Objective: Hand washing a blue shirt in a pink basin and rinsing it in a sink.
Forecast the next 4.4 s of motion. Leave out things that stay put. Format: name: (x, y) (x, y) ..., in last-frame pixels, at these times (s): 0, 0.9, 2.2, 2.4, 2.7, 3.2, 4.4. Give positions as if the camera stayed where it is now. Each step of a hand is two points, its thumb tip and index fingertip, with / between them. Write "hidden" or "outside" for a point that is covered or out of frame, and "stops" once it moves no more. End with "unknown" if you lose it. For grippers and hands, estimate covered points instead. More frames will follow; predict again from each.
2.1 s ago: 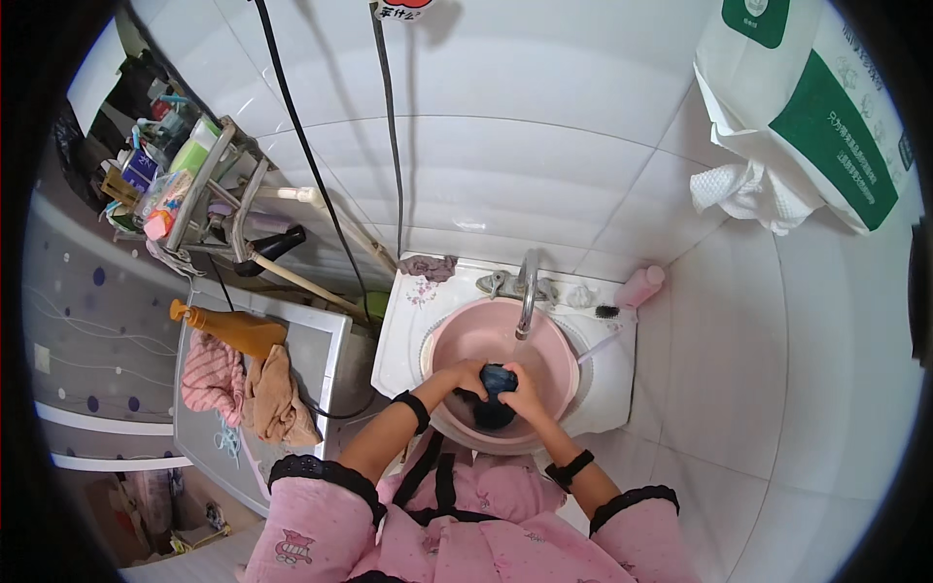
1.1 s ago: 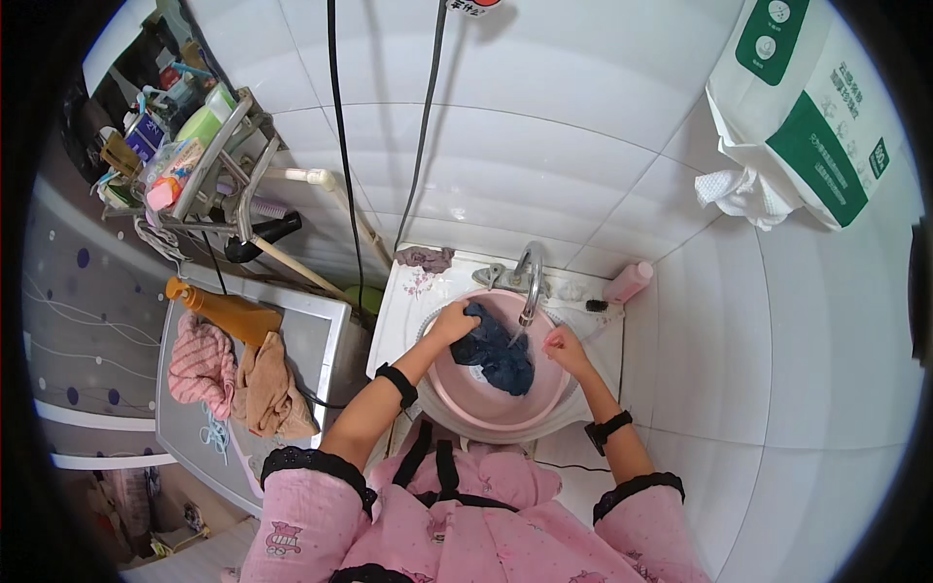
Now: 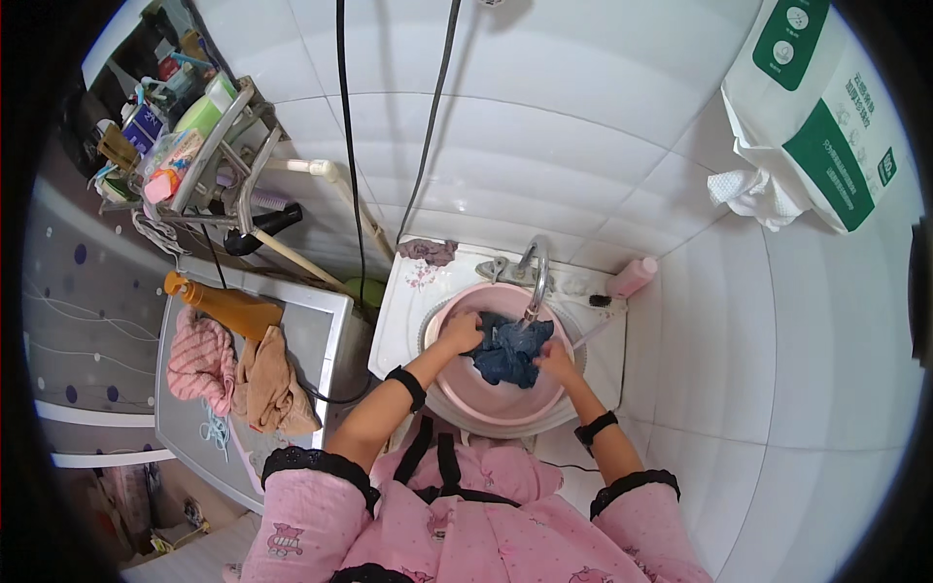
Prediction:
dark blue shirt: (509, 351) (511, 358) (505, 352) (507, 352) (549, 346) (602, 304) (522, 362)
left hand: (485, 334)/(484, 323) (498, 365)/(496, 349) (464, 376)/(464, 368) (476, 379)/(478, 370) (498, 373)/(504, 359) (485, 362)/(484, 353) (498, 356)/(503, 348)
right hand: (536, 357)/(547, 344) (518, 412)/(506, 399) (524, 401)/(528, 383) (541, 392)/(544, 374) (607, 342)/(607, 331) (671, 282)/(668, 260) (544, 364)/(529, 363)

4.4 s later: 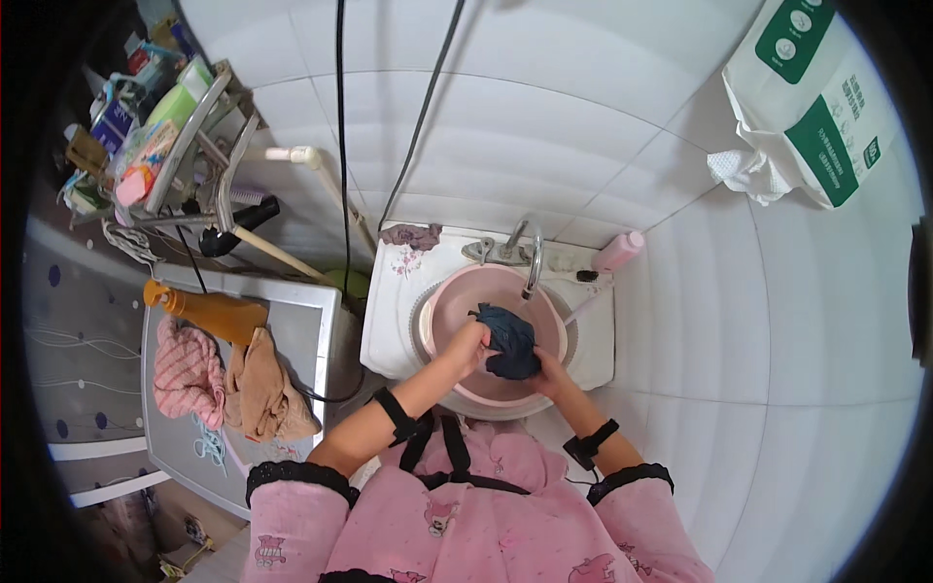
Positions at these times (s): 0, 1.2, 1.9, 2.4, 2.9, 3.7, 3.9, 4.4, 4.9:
dark blue shirt: (509, 343) (471, 354) (462, 342) (463, 328) (467, 316) (456, 327) (460, 327) (480, 355) (482, 360)
left hand: (486, 339)/(490, 331) (476, 331)/(482, 340) (478, 326)/(476, 328) (475, 322)/(476, 320) (473, 307)/(473, 285) (451, 304)/(457, 296) (456, 300)/(460, 291) (467, 328)/(440, 336) (418, 316)/(409, 314)
right hand: (530, 342)/(514, 343) (485, 346)/(467, 343) (461, 344)/(462, 343) (457, 373)/(493, 324) (459, 352)/(463, 324) (457, 358)/(459, 330) (460, 357)/(449, 341) (489, 389)/(482, 375) (497, 394)/(490, 378)

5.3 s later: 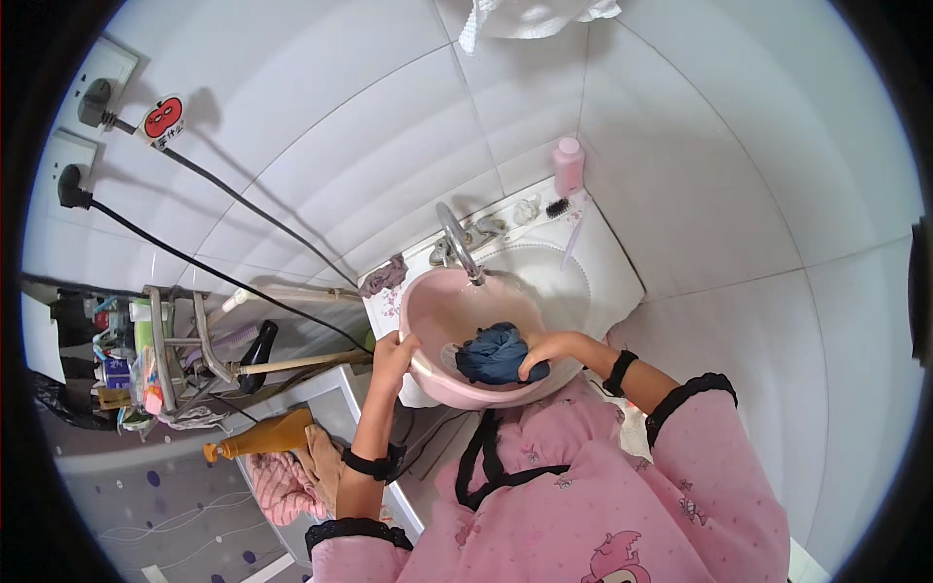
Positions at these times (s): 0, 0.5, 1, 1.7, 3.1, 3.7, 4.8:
dark blue shirt: (494, 354) (476, 345) (513, 347) (545, 297) (503, 307) (519, 312) (526, 306)
pink plastic basin: (472, 334) (448, 340) (390, 347) (432, 351) (496, 322) stops
left hand: (415, 339)/(417, 342) (412, 336)/(402, 349) (409, 344)/(394, 345) (391, 373)/(390, 371) (490, 321)/(470, 308) (473, 309)/(473, 302) (513, 294)/(504, 282)
right hand: (523, 377)/(512, 363) (503, 371)/(484, 351) (542, 368)/(521, 347) (560, 326)/(547, 289) (530, 315)/(522, 304) (548, 283)/(541, 262) (552, 283)/(546, 262)

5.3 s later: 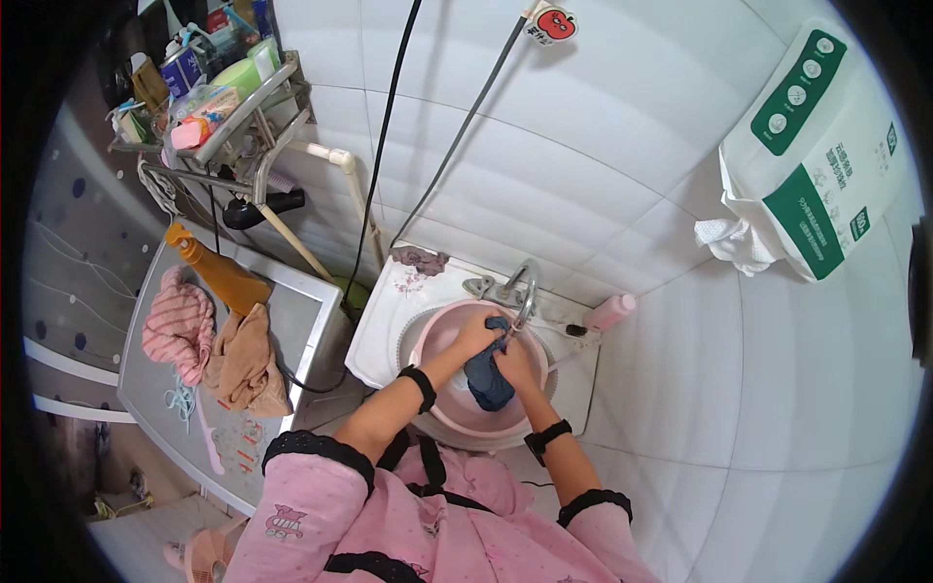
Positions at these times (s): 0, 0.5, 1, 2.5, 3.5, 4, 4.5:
dark blue shirt: (488, 370) (482, 354) (507, 366) (484, 357) (470, 366) (458, 364) (468, 367)
left hand: (503, 334)/(500, 321) (501, 313)/(500, 307) (474, 327)/(477, 317) (479, 341)/(492, 333) (463, 394)/(452, 366) (445, 418)/(453, 360) (468, 374)/(466, 349)
right hand: (494, 353)/(502, 338) (488, 354)/(485, 340) (564, 353)/(559, 351) (495, 379)/(502, 360) (491, 391)/(507, 353) (456, 405)/(451, 381) (483, 361)/(491, 351)

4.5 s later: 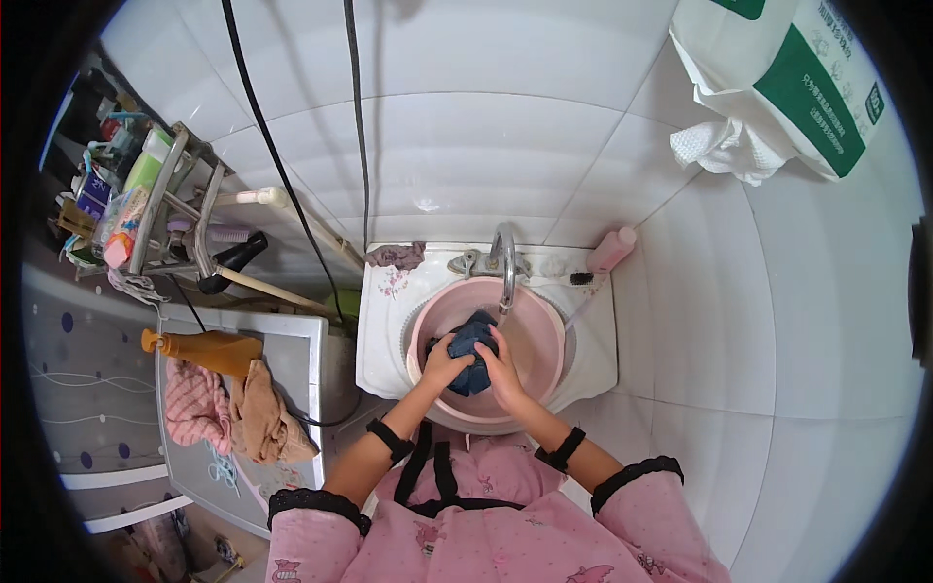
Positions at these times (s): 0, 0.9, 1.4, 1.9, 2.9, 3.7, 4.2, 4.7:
left hand: (472, 362)/(463, 335) (450, 331)/(458, 339) (468, 332)/(461, 330) (449, 328)/(451, 334) (451, 318)/(457, 319) (489, 349)/(481, 347) (452, 326)/(459, 329) (464, 341)/(474, 343)
right hand: (482, 344)/(488, 330) (469, 335)/(460, 339) (470, 353)/(485, 325) (472, 334)/(459, 337) (490, 332)/(461, 331) (493, 349)/(484, 354) (506, 341)/(490, 342) (499, 346)/(483, 343)

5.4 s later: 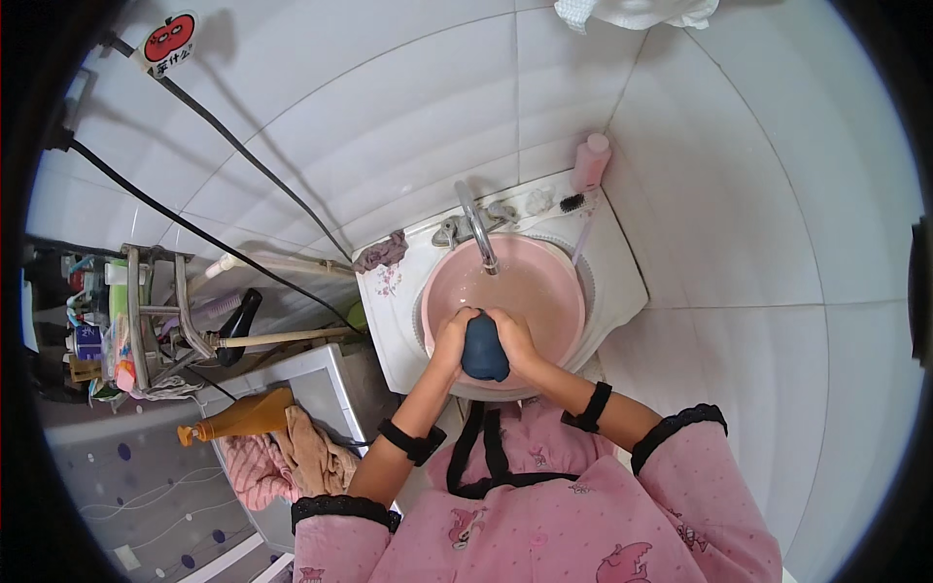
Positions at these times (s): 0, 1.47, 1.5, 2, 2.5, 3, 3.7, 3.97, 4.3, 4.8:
dark blue shirt: (484, 347) (492, 328) (494, 324) (484, 337) (519, 339) (588, 283) (573, 293) (571, 294) (571, 298) (577, 299)
pink plastic basin: (504, 310) (504, 310) (504, 310) (504, 310) (504, 310) (496, 316) (446, 334) (428, 341) (404, 341) (378, 302)
left hand: (475, 308)/(482, 313) (470, 306)/(477, 308) (471, 302)/(476, 303) (474, 306)/(466, 309) (467, 316)/(454, 305) (439, 350)/(442, 341) (416, 341)/(403, 333) (417, 324)/(401, 334) (407, 314)/(394, 333) (419, 327)/(399, 327)
right hand: (492, 309)/(482, 316) (512, 302)/(488, 307) (513, 302)/(489, 306) (482, 307)/(474, 312) (530, 310)/(516, 315) (605, 270)/(586, 264) (585, 277)/(566, 276) (584, 277)/(564, 278) (583, 280)/(562, 281) (591, 281)/(569, 282)

